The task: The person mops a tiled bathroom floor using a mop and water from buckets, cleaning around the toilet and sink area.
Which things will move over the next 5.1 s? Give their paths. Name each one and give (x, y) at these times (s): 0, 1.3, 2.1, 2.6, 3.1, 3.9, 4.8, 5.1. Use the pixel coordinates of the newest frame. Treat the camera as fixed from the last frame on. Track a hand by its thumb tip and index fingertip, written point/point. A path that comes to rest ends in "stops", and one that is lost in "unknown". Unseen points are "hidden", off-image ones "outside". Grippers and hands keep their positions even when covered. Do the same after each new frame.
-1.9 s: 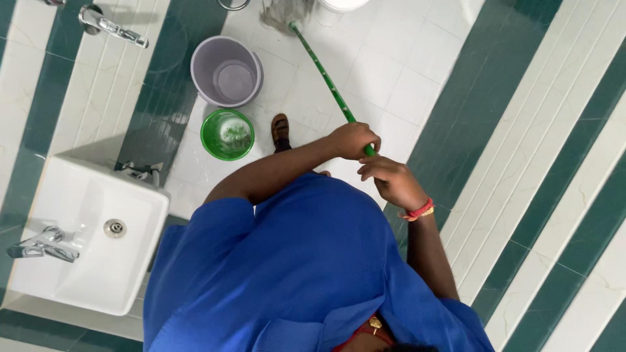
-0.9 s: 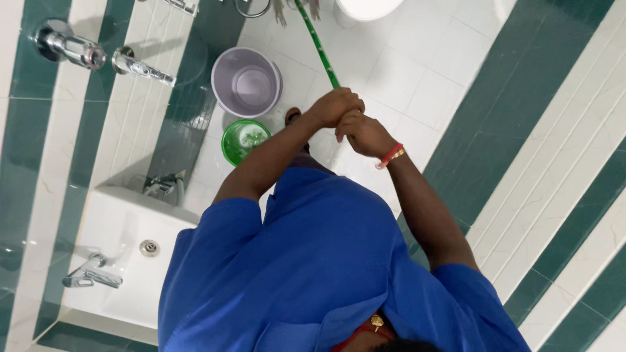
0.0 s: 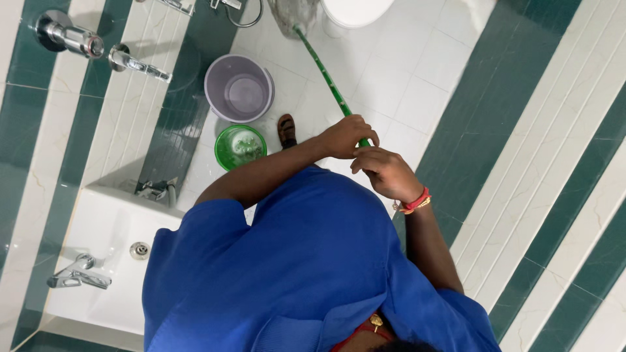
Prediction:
string mop with green handle: (327, 77) outside (342, 99) (324, 76) outside (349, 130) (410, 100) (425, 56)
left hand: (365, 154)/(374, 145) (310, 31)/(318, 20) (392, 183)/(399, 173) (375, 151)/(373, 144) (315, 57)/(316, 52) (393, 209)/(404, 206) (389, 184)/(395, 182) (383, 124)/(407, 111)
right hand: (363, 168)/(357, 171) (310, 40)/(297, 43) (394, 186)/(386, 185) (367, 155)/(354, 157) (306, 67)/(292, 66) (394, 223)/(385, 212) (396, 187)/(386, 177) (398, 125)/(395, 115)

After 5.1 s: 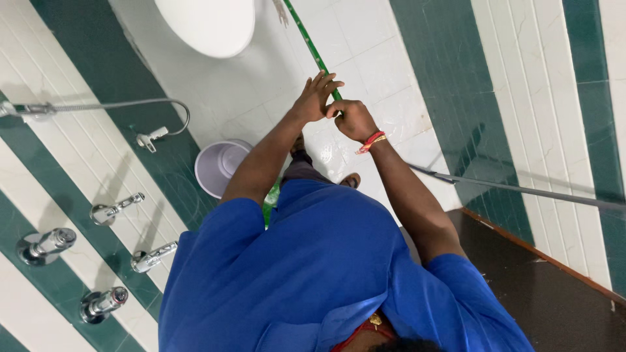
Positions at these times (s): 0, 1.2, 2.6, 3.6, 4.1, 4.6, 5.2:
string mop with green handle: (307, 39) (417, 187) (404, 103) (391, 20) outside (396, 56) (399, 105)
left hand: (336, 113)/(342, 85) (450, 235)/(442, 226) (435, 179)/(436, 170) (409, 105)/(408, 96) (375, 36)/(378, 31) (408, 148)/(413, 146) (405, 187)/(407, 188)
right hand: (342, 120)/(331, 116) (476, 258)/(469, 260) (446, 203)/(443, 202) (401, 101)/(399, 100) (368, 41)/(362, 37) (411, 155)/(406, 150) (414, 194)/(412, 190)

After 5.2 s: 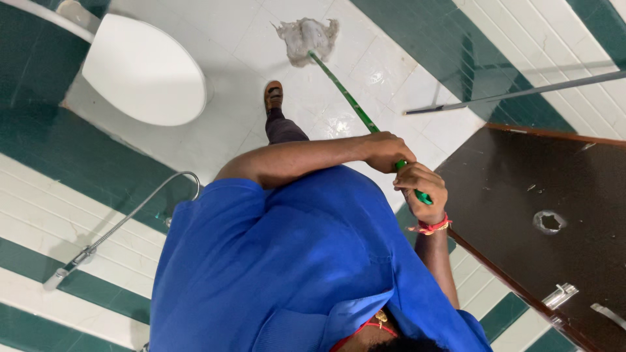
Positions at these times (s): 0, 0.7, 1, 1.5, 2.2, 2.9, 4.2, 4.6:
string mop with green handle: (352, 102) outside outside (333, 144) (384, 170) (402, 132) (318, 54) (393, 117)
left hand: (398, 169)/(401, 168) (324, 20)/(321, 16) (345, 79)/(342, 79) (325, 228)/(334, 225) (320, 208)/(323, 219) (317, 149)/(318, 157) (216, 15)/(216, 27) (311, 80)/(315, 89)
right hand: (402, 185)/(397, 185) (309, 17)/(299, 13) (329, 79)/(322, 72) (331, 234)/(331, 222) (340, 223)/(347, 217) (348, 159)/(358, 152) outside (348, 72)/(351, 73)

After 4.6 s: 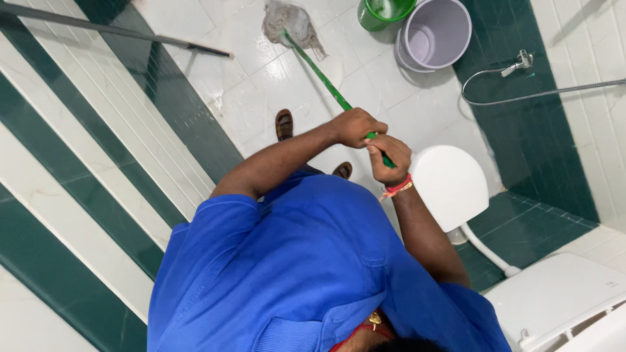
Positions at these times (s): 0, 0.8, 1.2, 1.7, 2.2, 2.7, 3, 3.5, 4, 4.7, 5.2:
string mop with green handle: (324, 79) (293, 68) (315, 164) (312, 116) outside (289, 55) (283, 118) (291, 37) outside (270, 48) (269, 41)
left hand: (376, 144)/(375, 135) (337, 162)/(343, 149) (346, 239)/(357, 234) (347, 194)/(362, 189) (318, 69)/(324, 61) (302, 168)/(309, 160) (303, 218)/(312, 215) (307, 151)/(318, 148) (294, 18)/(306, 10) (294, 170)/(311, 174) (294, 164)/(305, 160)
right hand: (371, 143)/(369, 141) (315, 159)/(311, 153) (336, 270)/(337, 250) (340, 202)/(335, 200) (294, 43)/(291, 53) (278, 158)/(277, 161) (273, 233)/(279, 225) (292, 131)/(293, 137) outside (267, 153)/(270, 158) (266, 135)/(270, 139)

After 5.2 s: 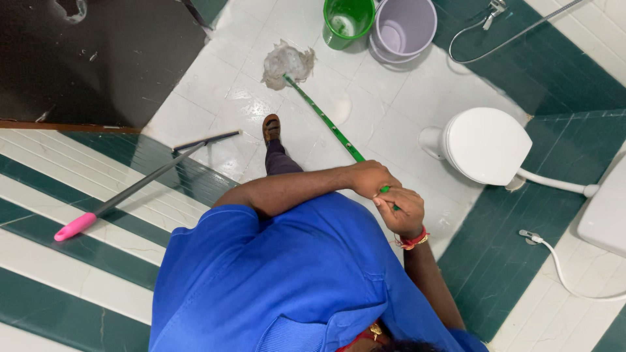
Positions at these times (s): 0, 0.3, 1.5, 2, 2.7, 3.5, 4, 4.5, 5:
string mop with green handle: (325, 119) (292, 51) (308, 98) (298, 76) outside (309, 89) (295, 34) outside (284, 5)
left hand: (387, 201)/(392, 194) (360, 135)/(360, 129) (369, 186)/(373, 178) (352, 158)/(356, 149) (304, 40)/(309, 33) (359, 181)/(372, 178) (339, 134)/(347, 123) (303, 31)/(305, 27) (333, 115)/(339, 110)
right hand: (373, 195)/(377, 196) (336, 122)/(340, 123) (349, 175)/(352, 172) (326, 146)/(330, 145) (268, 18)/(272, 20) (338, 174)/(338, 170) (312, 112)/(315, 109) (266, 20)/(272, 21) (303, 109)/(305, 105)

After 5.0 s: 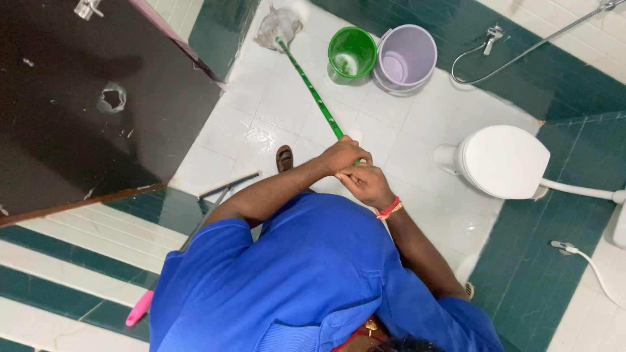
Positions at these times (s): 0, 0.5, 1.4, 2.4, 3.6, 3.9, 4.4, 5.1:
string mop with green handle: (310, 86) (349, 172) (285, 31) (337, 165) (301, 76) (330, 132) (345, 176) (300, 43)
left hand: (363, 171)/(367, 166) (412, 240)/(419, 230) (329, 93)/(330, 84) (403, 236)/(408, 227) (343, 153)/(346, 143) (393, 212)/(400, 201) (391, 244)/(398, 237) (334, 93)/(326, 92)
right hand: (339, 177)/(340, 173) (403, 241)/(405, 237) (303, 87)/(305, 87) (389, 238)/(392, 235) (319, 153)/(321, 151) (373, 210)/(374, 206) (370, 252)/(371, 245) (292, 99)/(295, 98)

